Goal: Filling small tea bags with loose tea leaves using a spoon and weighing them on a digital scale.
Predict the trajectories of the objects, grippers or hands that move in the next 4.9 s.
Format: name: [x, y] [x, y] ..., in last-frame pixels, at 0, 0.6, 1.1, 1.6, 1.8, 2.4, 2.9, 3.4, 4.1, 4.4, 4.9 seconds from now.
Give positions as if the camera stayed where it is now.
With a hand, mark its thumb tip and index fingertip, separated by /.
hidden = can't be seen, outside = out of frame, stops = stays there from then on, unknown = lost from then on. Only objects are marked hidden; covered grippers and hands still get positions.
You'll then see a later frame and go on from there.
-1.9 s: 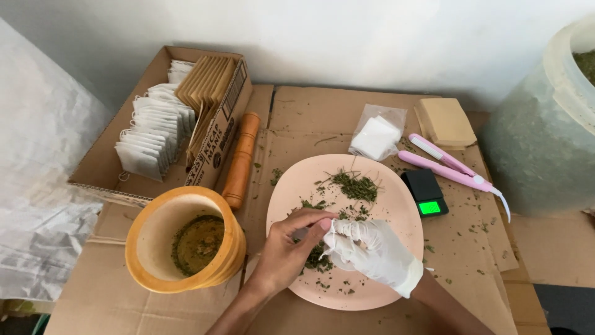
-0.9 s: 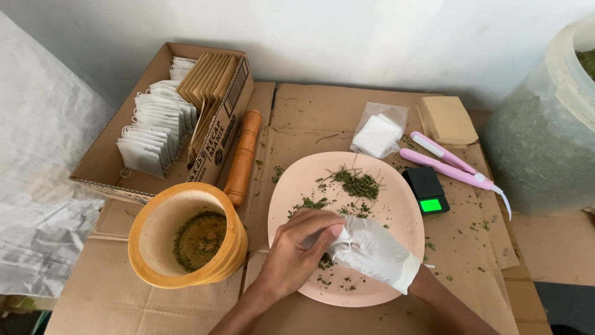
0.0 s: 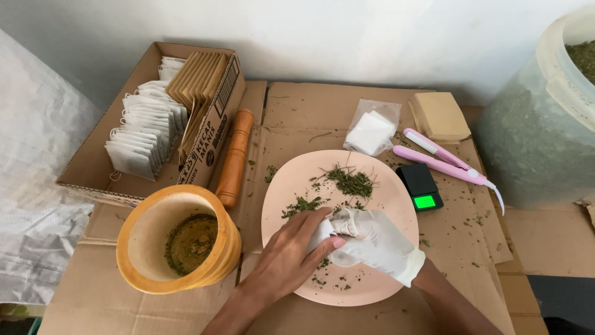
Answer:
small white tea bag with string: [324, 231] [299, 215] [293, 210] [291, 208] stops
white plastic spoon: [351, 260] [358, 256] [352, 224] [364, 206] [366, 189] [330, 199] [350, 193] [338, 203] [358, 187] [361, 185] [329, 207]
left hand: [337, 239]/[330, 210] [309, 215]/[309, 193] [308, 211]/[301, 188] [305, 209]/[298, 185] stops
right hand: [335, 255]/[322, 239] [366, 259]/[360, 252] [352, 217]/[341, 216] [360, 213]/[351, 200] [373, 182]/[359, 188] [332, 199]/[333, 191] [351, 191]/[346, 188] [340, 209]/[337, 195] [354, 184]/[356, 180] [360, 180]/[359, 177] [348, 210]/[336, 201]

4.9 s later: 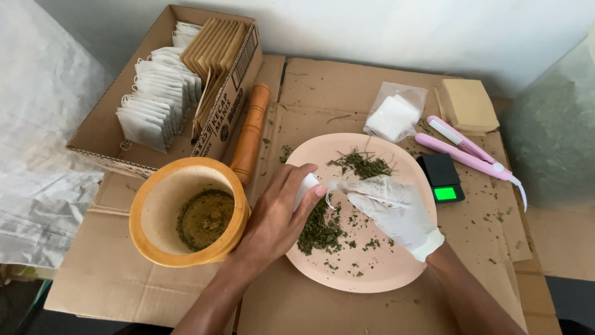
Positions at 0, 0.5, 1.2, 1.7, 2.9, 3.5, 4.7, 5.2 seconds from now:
small white tea bag with string: [307, 188] [309, 189] [318, 199] [328, 205] [327, 195] [309, 178] stops
white plastic spoon: [358, 191] [380, 177] [397, 179] [390, 185] [380, 195] [376, 183] [387, 185] [371, 204]
left hand: [322, 189]/[315, 165] [325, 191]/[316, 168] [334, 211]/[323, 176] [344, 227]/[332, 182] [340, 210]/[323, 158] [313, 193]/[302, 157] [318, 195]/[307, 157] [318, 194]/[308, 162]
right hand: [366, 196]/[354, 186] [354, 181]/[348, 183] [397, 171]/[388, 174] [388, 179]/[380, 180] [374, 216]/[351, 200] [394, 169]/[387, 167] [380, 174]/[377, 176] [368, 190]/[362, 197]

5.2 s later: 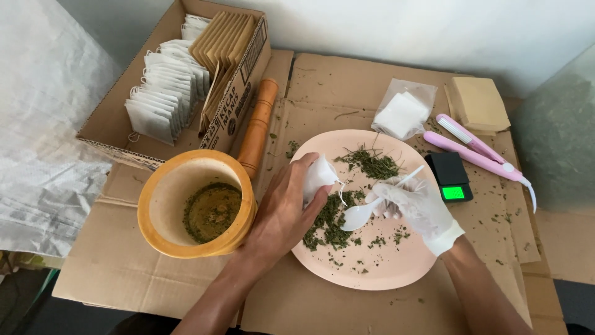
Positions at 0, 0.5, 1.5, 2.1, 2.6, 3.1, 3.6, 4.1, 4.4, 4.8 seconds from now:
small white tea bag with string: [320, 175] [321, 175] [342, 194] [334, 184] [324, 178] stops
white plastic spoon: [378, 201] [372, 190] [395, 188] [408, 189] [393, 177] [379, 191] [376, 185] [380, 197] [361, 199] [378, 188]
left hand: [327, 190]/[317, 157] [327, 190]/[318, 156] [341, 214]/[348, 178] [337, 199]/[334, 160] [333, 196]/[328, 157] [330, 194]/[327, 156] [328, 196]/[324, 159] stops
right hand: [375, 187]/[370, 194] [370, 179]/[361, 184] [384, 183]/[377, 182] [402, 177]/[392, 172] [391, 170]/[384, 172] [378, 182]/[372, 184] [371, 194]/[359, 196] [373, 192]/[366, 198] [360, 189]/[353, 198] [374, 179]/[364, 185]

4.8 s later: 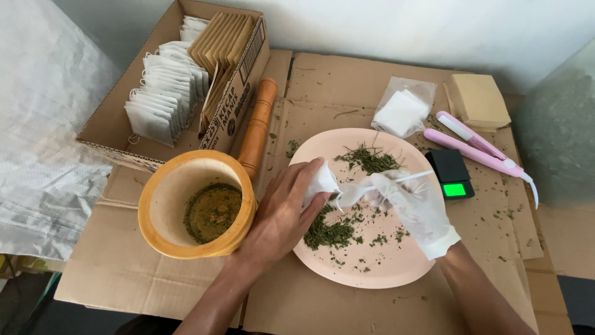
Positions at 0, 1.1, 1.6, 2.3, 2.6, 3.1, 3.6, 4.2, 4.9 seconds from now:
small white tea bag with string: [323, 181] [321, 179] [320, 182] [334, 189] [339, 193] [332, 186] [326, 180] [318, 183] [326, 184]
white plastic spoon: [378, 186] [373, 191] [375, 195] [410, 171] [398, 182] [374, 202] [407, 180] [374, 197] [404, 175]
left hand: [326, 196]/[323, 160] [325, 194]/[322, 157] [326, 199]/[323, 161] [338, 213]/[335, 172] [340, 216]/[339, 174] [332, 198]/[328, 160] [333, 198]/[323, 157] [325, 199]/[313, 156] [335, 201]/[327, 164]
right hand: [374, 178]/[364, 184] [365, 183]/[360, 189] [381, 184]/[375, 184] [407, 163]/[403, 165] [393, 173]/[382, 178] [374, 213]/[361, 197] [409, 167]/[392, 178] [370, 182]/[367, 198] [405, 165]/[399, 173]

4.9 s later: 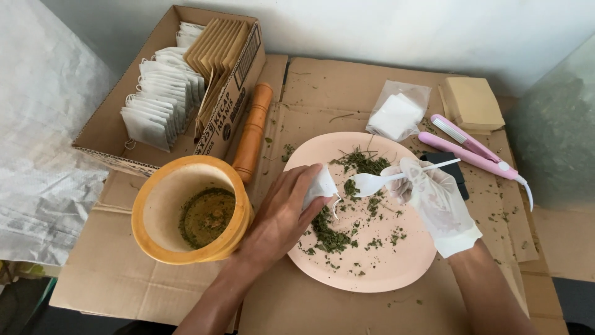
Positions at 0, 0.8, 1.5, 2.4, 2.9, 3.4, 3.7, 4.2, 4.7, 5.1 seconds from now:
small white tea bag with string: [321, 185] [327, 187] [339, 201] [333, 192] [314, 178] stops
white plastic spoon: [400, 176] [390, 178] [386, 192] [393, 189] [385, 184] [376, 188] [385, 183] [381, 193] [384, 180] [386, 179]
left hand: [330, 203]/[322, 166] [333, 206]/[329, 170] [335, 219]/[340, 183] [330, 211]/[331, 175] [321, 193]/[313, 158] [316, 196]/[315, 157] stops
right hand: [400, 166]/[395, 174] [396, 168]/[387, 175] [376, 185]/[362, 193] [388, 179]/[375, 187] [381, 171]/[373, 182] [375, 179]/[365, 184] [381, 177]/[376, 176] [374, 181]/[369, 190] [384, 179]/[371, 181] [390, 171]/[377, 180]

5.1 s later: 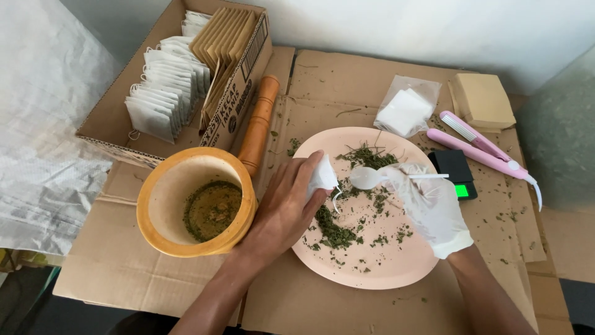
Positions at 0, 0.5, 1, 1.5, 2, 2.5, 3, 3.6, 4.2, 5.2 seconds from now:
small white tea bag with string: [324, 175] [324, 176] [323, 175] [325, 175] [335, 187] [340, 189] [323, 172] stops
white plastic spoon: [394, 177] [374, 207] [386, 190] [372, 194] [412, 174] [394, 204] [403, 177] [382, 182] [371, 189] [371, 196]
left hand: [324, 196]/[322, 154] [325, 196]/[324, 155] [324, 193]/[322, 152] [330, 193]/[323, 154] [337, 210]/[335, 163] [340, 208]/[338, 162] [328, 191]/[321, 148] stops
right hand: [398, 169]/[385, 178] [373, 187]/[368, 210] [389, 176]/[377, 191] [372, 182]/[358, 195] [421, 161]/[402, 169] [400, 193]/[390, 190] [400, 168]/[386, 175] [378, 183]/[368, 176] [388, 196]/[367, 182] [373, 184]/[357, 186]

